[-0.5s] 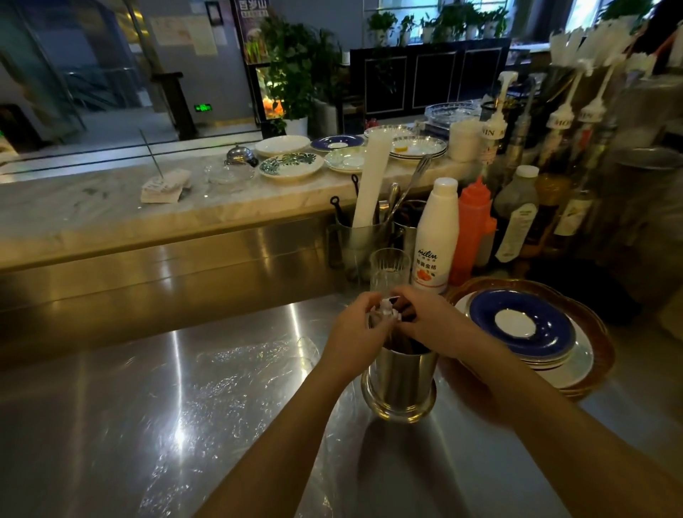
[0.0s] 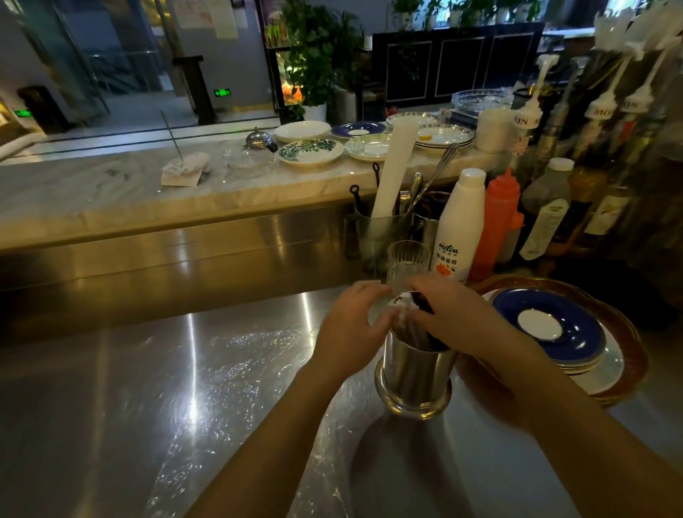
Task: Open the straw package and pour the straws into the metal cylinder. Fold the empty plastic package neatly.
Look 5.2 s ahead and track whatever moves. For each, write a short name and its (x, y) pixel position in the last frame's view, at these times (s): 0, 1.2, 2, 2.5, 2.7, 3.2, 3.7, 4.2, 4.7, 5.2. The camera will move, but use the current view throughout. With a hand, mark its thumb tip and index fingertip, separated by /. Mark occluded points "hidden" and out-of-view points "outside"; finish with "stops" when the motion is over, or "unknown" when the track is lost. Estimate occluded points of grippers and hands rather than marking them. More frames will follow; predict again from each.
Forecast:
clear plastic straw package: (251, 422) (282, 462) (270, 452) (289, 445) (291, 442) (285, 440) (286, 443) (275, 417) (261, 398) (247, 459)
left hand: (395, 302)/(392, 282) (221, 428)/(188, 436) (237, 330)/(236, 315) (286, 316)/(292, 319) (289, 331)/(294, 329) (265, 301)/(272, 300) (279, 318)/(279, 320) (217, 299)/(188, 301) (200, 381)/(202, 383) (166, 385)/(182, 380)
right hand: (401, 304)/(396, 278) (320, 388)/(328, 388) (318, 378)/(314, 378) (336, 384)/(334, 383) (337, 382)/(335, 382) (335, 376)/(333, 373) (338, 380)/(335, 376) (334, 363)/(332, 357) (324, 349)/(322, 348) (344, 385)/(336, 397)

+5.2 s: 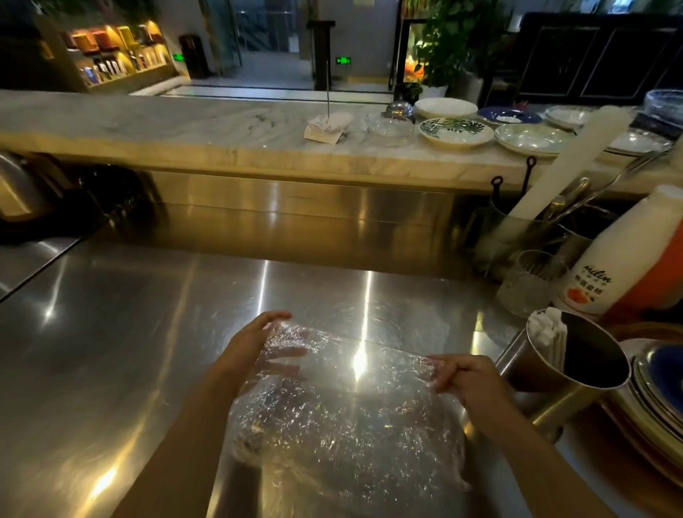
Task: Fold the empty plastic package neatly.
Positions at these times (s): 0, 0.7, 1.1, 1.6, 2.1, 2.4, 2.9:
clear plastic straw package: (352, 417) (361, 384) (379, 332) (391, 344) (381, 357) (371, 379) (390, 401)
left hand: (282, 321)/(295, 321) (327, 316)/(345, 279) (285, 270)/(322, 285) (351, 329)/(351, 328) (320, 329)/(337, 324) (308, 323)/(319, 325) (348, 386)/(345, 372)
right hand: (442, 381)/(439, 390) (389, 358)/(385, 330) (418, 329)/(423, 317) (431, 338)/(436, 330) (436, 351)/(427, 342) (439, 351)/(431, 352) (421, 345)/(411, 320)

